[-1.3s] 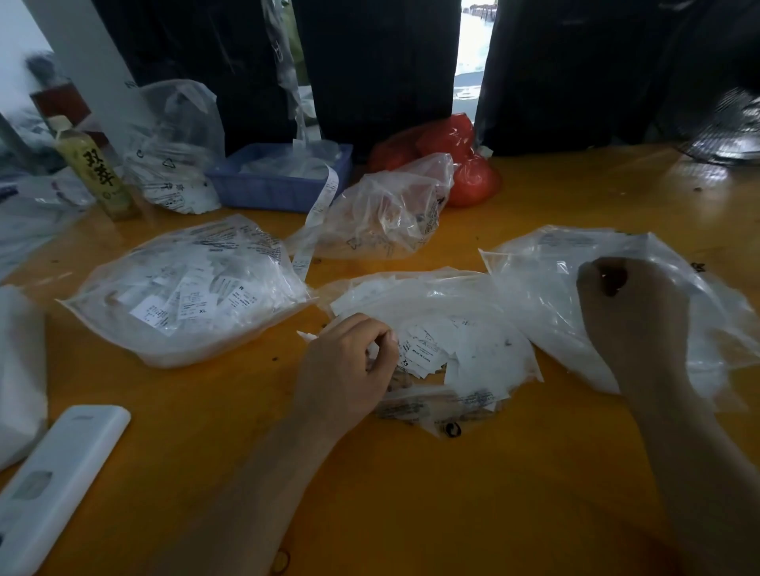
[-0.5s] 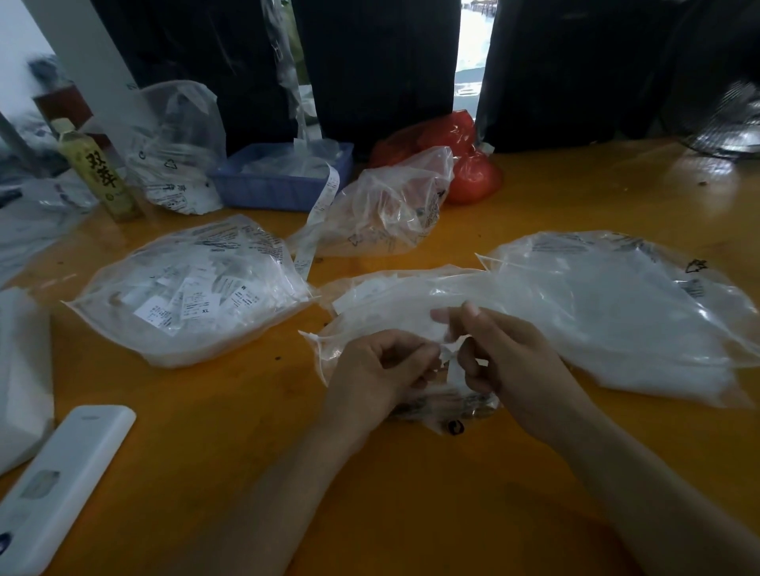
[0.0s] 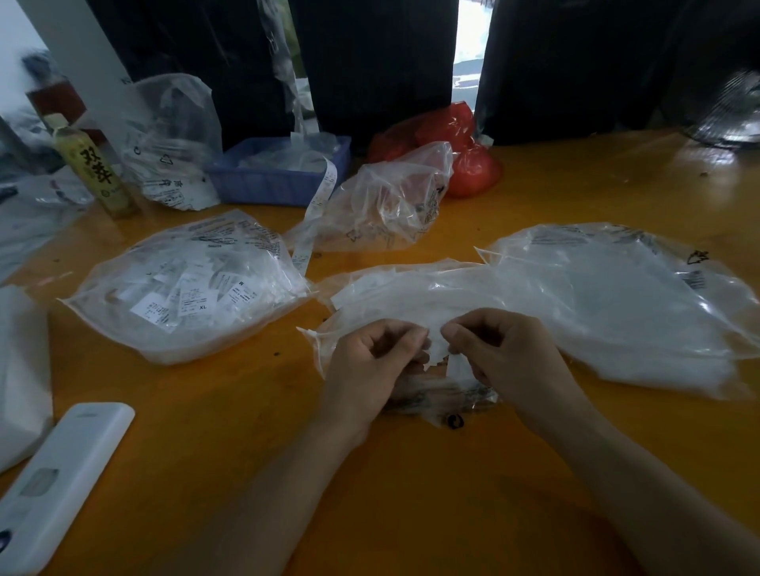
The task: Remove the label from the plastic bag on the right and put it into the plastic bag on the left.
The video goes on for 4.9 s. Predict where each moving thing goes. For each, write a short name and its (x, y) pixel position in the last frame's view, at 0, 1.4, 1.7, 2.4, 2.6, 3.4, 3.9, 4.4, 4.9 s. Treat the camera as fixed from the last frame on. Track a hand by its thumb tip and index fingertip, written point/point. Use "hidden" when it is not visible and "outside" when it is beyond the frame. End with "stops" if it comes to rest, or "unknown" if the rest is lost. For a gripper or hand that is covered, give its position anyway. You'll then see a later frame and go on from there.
small clear plastic pouch: (435, 354) (404, 351) (408, 351) (421, 354) stops
white printed label: hidden (463, 300) (476, 299) (467, 312) (458, 321) (461, 321) (445, 340) (422, 348) (424, 354)
left hand: (417, 329)/(427, 330) (406, 324)/(410, 319) (408, 327)/(416, 320) (420, 334)/(427, 324) (424, 333)/(429, 321) (427, 342)/(431, 328) (427, 339)/(429, 325) (417, 330)/(419, 319) (423, 334)/(424, 320)
right hand: (448, 326)/(447, 338) (491, 297)/(482, 307) (487, 303)/(487, 305) (466, 312)/(469, 295) (460, 323)/(466, 303) (463, 323)/(465, 304) (446, 341)/(433, 312) (441, 337)/(443, 328) (436, 342)/(440, 339)

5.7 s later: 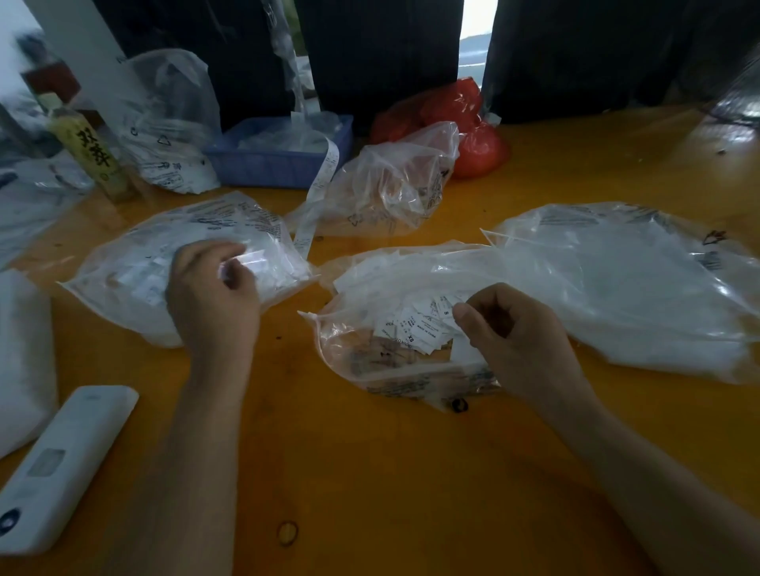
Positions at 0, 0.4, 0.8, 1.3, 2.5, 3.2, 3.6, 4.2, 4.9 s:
small clear plastic pouch: (241, 261) (226, 262) (210, 264) (190, 265) stops
white printed label: (241, 261) (226, 262) (210, 264) (190, 265) stops
small clear plastic pouch: hidden hidden hidden hidden (436, 333) (416, 329) (407, 323) (389, 309) (398, 343)
small clear plastic pouch: hidden hidden hidden hidden hidden (461, 323) hidden hidden (589, 273)
left hand: (232, 263)/(236, 247) (232, 258)/(211, 266) (231, 250)/(201, 251) (415, 306)/(415, 316) (437, 314)/(438, 304) (429, 316)/(422, 307) (413, 310)/(413, 300) (392, 301)/(385, 286) (409, 316)/(404, 310)
right hand: (457, 306)/(466, 324) (455, 307)/(468, 324) (487, 295)/(483, 297) (617, 274)/(604, 252) (455, 316)/(443, 313) (466, 302)/(459, 307) (643, 254)/(637, 237) (538, 255)/(537, 255) (443, 326)/(451, 305)

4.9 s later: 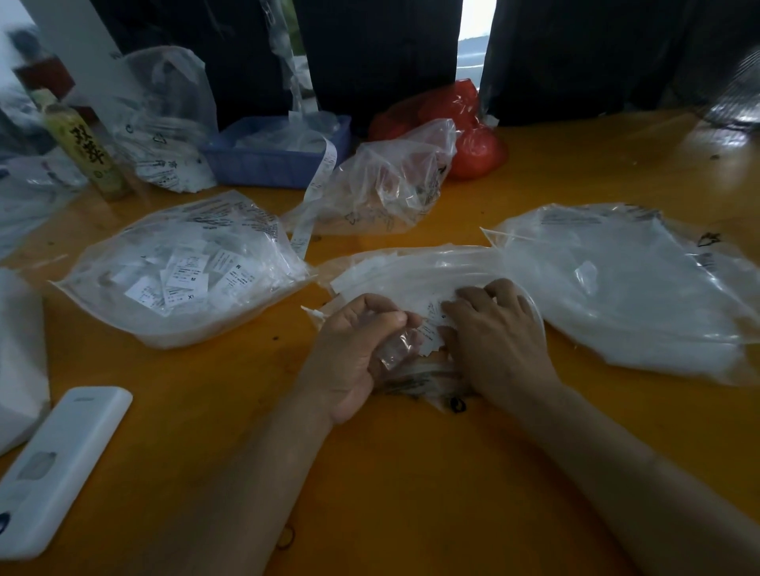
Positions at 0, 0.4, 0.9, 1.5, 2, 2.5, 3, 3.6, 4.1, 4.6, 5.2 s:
small clear plastic pouch: (397, 344) (406, 335) (402, 325) (398, 323) (405, 326) (413, 333) (423, 341) stops
white printed label: hidden hidden (458, 315) (457, 306) (464, 284) (481, 302) (468, 303) (468, 307) (467, 303) (465, 307) (462, 307)
left hand: (407, 318)/(402, 312) (416, 323)/(420, 310) (397, 306)/(410, 302) (392, 301)/(399, 298) (399, 306)/(409, 303) (413, 316)/(421, 308) (424, 326)/(433, 319) (436, 320)/(443, 329) (422, 312)/(429, 317) (427, 326)/(430, 316) (425, 326)/(430, 316)
right hand: (441, 328)/(449, 307) (455, 314)/(456, 315) (452, 315)/(454, 311) (456, 323)/(471, 267) (486, 288)/(477, 295) (486, 299)/(486, 301) (470, 301)/(477, 280) (470, 303)/(472, 295) (477, 294)/(481, 289) (470, 300)/(474, 295) (471, 301)/(476, 293)

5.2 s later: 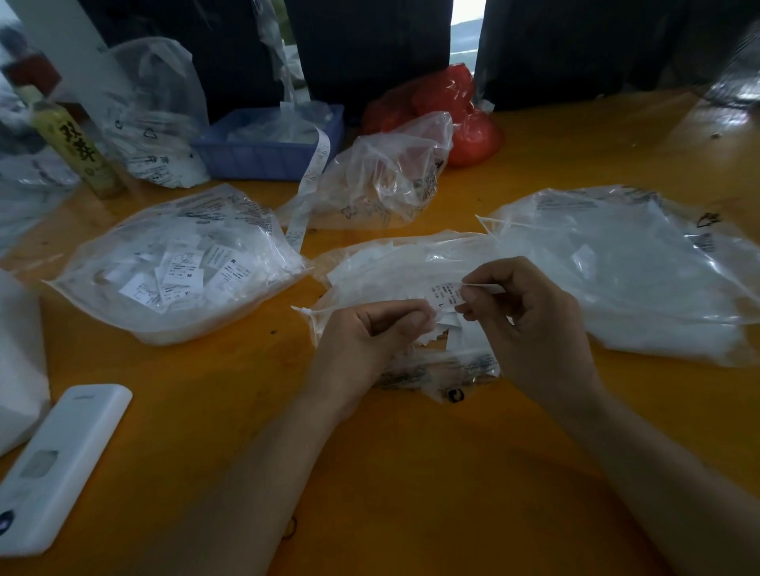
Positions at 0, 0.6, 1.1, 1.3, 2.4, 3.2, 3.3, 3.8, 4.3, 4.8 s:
small clear plastic pouch: (423, 330) (432, 332) (433, 330) (425, 332) (234, 254) (207, 264) (203, 265) (185, 272) stops
white printed label: (457, 295) (444, 325) (437, 326) (425, 332) (234, 254) (207, 264) (203, 265) (185, 272) stops
small clear plastic pouch: (584, 260) (584, 260) (584, 260) (584, 260) (584, 260) (584, 260) (590, 269) (605, 255) (441, 312) (427, 322)
left hand: (422, 315)/(427, 305) (428, 318)/(435, 305) (425, 308)/(436, 295) (422, 305)/(431, 297) (217, 267)/(227, 253) (236, 258)/(225, 254) (265, 258)/(260, 253) (367, 281)/(371, 275) (459, 323)/(439, 275) (423, 297)/(426, 294)
right hand: (467, 289)/(472, 280) (450, 310)/(441, 301) (445, 314)/(451, 290) (448, 308)/(443, 302) (466, 289)/(464, 283) (625, 281)/(600, 230) (612, 280)/(584, 264) (608, 249)/(596, 239) (472, 293)/(464, 284) (442, 307)/(439, 316)

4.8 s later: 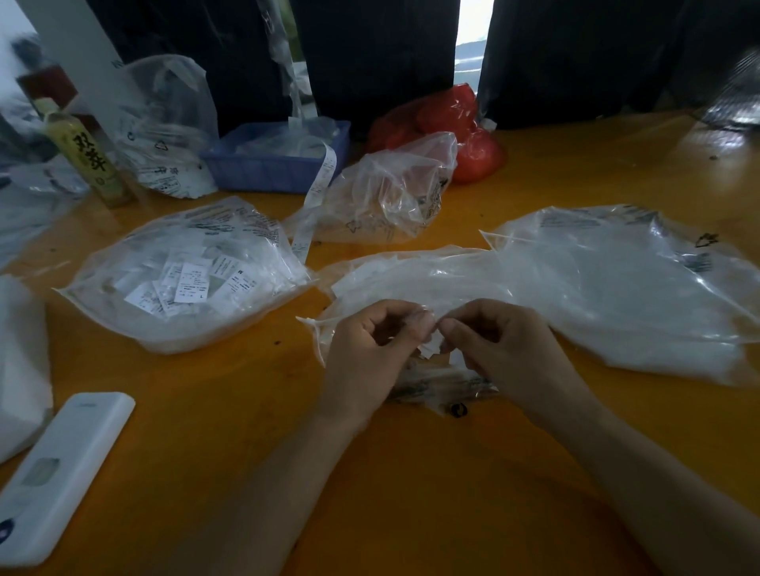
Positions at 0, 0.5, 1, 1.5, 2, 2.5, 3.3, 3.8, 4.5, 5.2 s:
small clear plastic pouch: (432, 337) (414, 333) (418, 333) (426, 335) (434, 340) (430, 342) (432, 343) (425, 337) (435, 334) (435, 328)
white printed label: hidden hidden (450, 322) (461, 300) (472, 298) (457, 311) (461, 305) (454, 313) (448, 320) (436, 325)
left hand: (427, 311)/(430, 309) (413, 321)/(419, 313) (409, 313)/(418, 312) (423, 322)/(434, 309) (431, 329)/(438, 313) (427, 331)/(435, 320) (435, 333)/(438, 319) (434, 324)/(435, 305) (429, 323)/(432, 314) (422, 320)/(419, 305)
right hand: (446, 321)/(443, 330) (443, 326)/(444, 293) (457, 299)/(452, 300) (477, 301)/(478, 289) (466, 306)/(468, 305) (457, 318)/(456, 317) (460, 308)/(460, 313) (460, 318)/(462, 317) (459, 314)/(463, 295) (461, 310)/(456, 302)

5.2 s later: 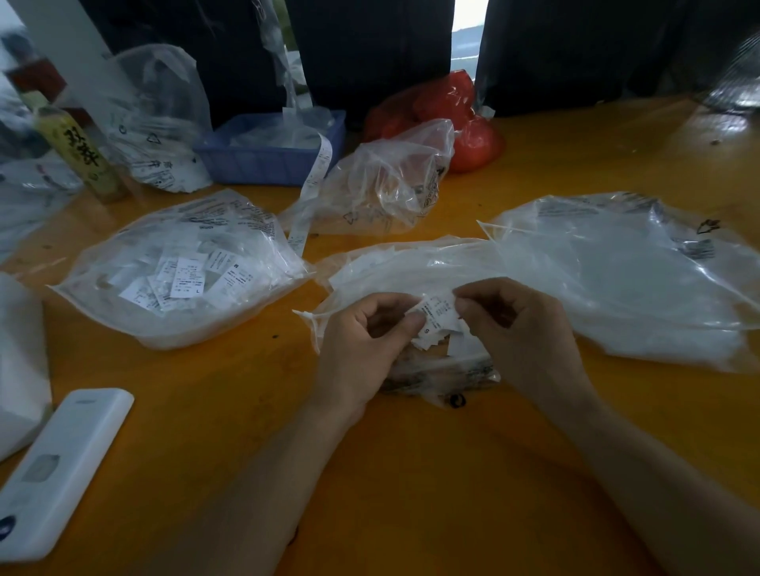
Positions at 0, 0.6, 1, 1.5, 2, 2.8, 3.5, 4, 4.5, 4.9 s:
small clear plastic pouch: (432, 318) (157, 273) (169, 275) (186, 278) stops
white printed label: (433, 316) (151, 277) (165, 277) (186, 278) stops
small clear plastic pouch: hidden hidden hidden hidden hidden (426, 323) (410, 328) (411, 334) stops
white printed label: hidden hidden hidden hidden hidden hidden hidden hidden (463, 289) (443, 316)
left hand: (420, 312)/(416, 296) (218, 275)/(205, 264) (223, 262)/(194, 250) (389, 287)/(392, 297) (395, 296)/(402, 310) (410, 303)/(419, 308) (410, 311)/(411, 298) (414, 321)/(413, 313) (417, 315)/(423, 302) (416, 315)/(419, 303)
right hand: (459, 300)/(454, 292) (458, 306)/(440, 301) (447, 320)/(434, 314) (596, 282)/(578, 246) (616, 250)/(601, 243) (448, 309)/(445, 302) (460, 305)/(457, 284) (455, 302)/(456, 306) (488, 286)/(492, 282) (451, 314)/(476, 317)

